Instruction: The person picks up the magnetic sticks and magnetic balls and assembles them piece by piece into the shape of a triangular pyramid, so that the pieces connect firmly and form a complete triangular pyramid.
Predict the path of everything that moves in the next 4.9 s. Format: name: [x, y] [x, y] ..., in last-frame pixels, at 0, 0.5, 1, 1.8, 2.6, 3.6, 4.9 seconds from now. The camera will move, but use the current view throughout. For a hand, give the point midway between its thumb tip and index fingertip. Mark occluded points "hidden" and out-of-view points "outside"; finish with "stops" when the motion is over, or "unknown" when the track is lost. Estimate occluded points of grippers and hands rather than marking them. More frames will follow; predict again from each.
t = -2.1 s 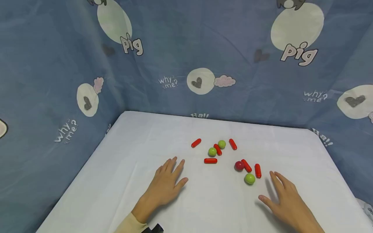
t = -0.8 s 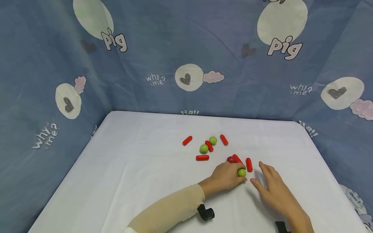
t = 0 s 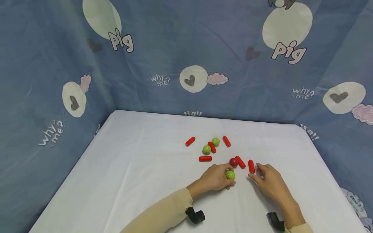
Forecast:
green magnetic ball: [230, 175] [229, 174] [229, 174] [215, 174] [204, 175] stops
red magnetic stick: [251, 166] [252, 167] [255, 166] [252, 166] [241, 169] [223, 177] [217, 180]
left hand: [228, 177] [228, 177] [228, 177] [214, 177] [202, 178] stops
right hand: [246, 170] [244, 170] [250, 169] [249, 168] [237, 172] [220, 180] [214, 183]

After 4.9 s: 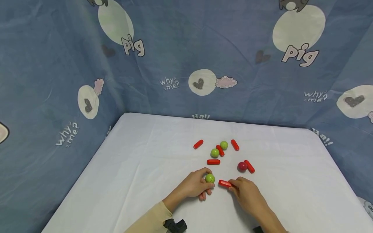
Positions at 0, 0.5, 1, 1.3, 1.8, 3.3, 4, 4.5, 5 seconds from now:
green magnetic ball: [210, 179] [210, 178] [210, 178] [210, 178] [210, 178] [211, 177] [218, 181] stops
left hand: [209, 181] [209, 181] [209, 181] [209, 181] [209, 181] [210, 179] [215, 182] [215, 180] [205, 164]
right hand: [222, 187] [221, 186] [219, 186] stops

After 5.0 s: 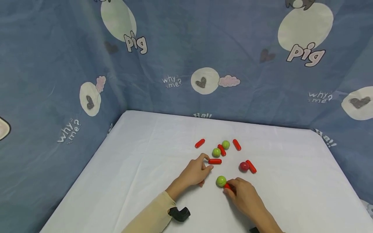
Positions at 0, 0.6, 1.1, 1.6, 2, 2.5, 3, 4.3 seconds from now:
red magnetic stick: [215, 161] [216, 161] [216, 161] [215, 161] [215, 163] [211, 168] [210, 177] hidden
left hand: [206, 163] [206, 160] [206, 160] [208, 162] [207, 164] [203, 170] [202, 178] unknown

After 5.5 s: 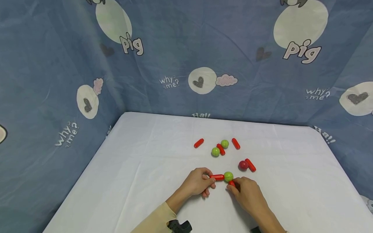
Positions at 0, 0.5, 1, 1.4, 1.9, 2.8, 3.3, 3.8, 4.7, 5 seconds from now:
green magnetic ball: [228, 177] [230, 176] [231, 178] [232, 178] [234, 181] [237, 185] stops
red magnetic stick: [233, 185] [234, 188] [233, 191] [234, 192] [235, 196] [233, 199] stops
red magnetic stick: [217, 177] [219, 177] [219, 177] [220, 177] [223, 179] [225, 181] stops
left hand: [209, 178] [211, 178] [210, 177] [211, 178] [214, 178] [216, 179] [217, 180] [217, 179] [209, 152] [211, 151]

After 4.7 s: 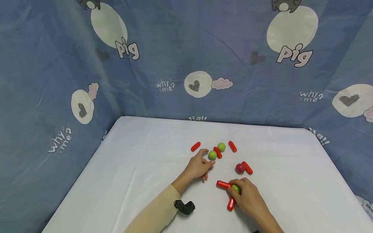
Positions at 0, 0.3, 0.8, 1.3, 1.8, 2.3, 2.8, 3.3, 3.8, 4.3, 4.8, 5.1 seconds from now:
green magnetic ball: [212, 155] [213, 154] [212, 154] [213, 155] [209, 159] [208, 169] [210, 176] [210, 179] stops
left hand: [206, 155] [208, 154] [210, 154] [210, 156] [206, 160] [206, 169] [208, 177] [208, 180] stops

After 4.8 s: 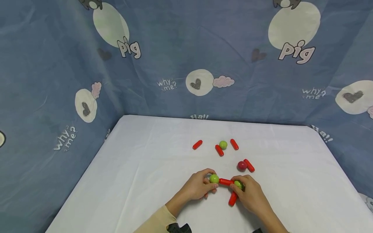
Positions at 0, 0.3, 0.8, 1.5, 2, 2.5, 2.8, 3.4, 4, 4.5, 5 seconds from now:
red magnetic stick: [198, 144] [198, 144] [198, 144] [198, 144] [198, 144] [197, 144] [197, 145] [197, 145] [198, 148] [198, 159] [201, 174]
left hand: [212, 180] [212, 179] [213, 179] [197, 162] [186, 147] [189, 147] [190, 147] [191, 147] [190, 150] [190, 161] [192, 176]

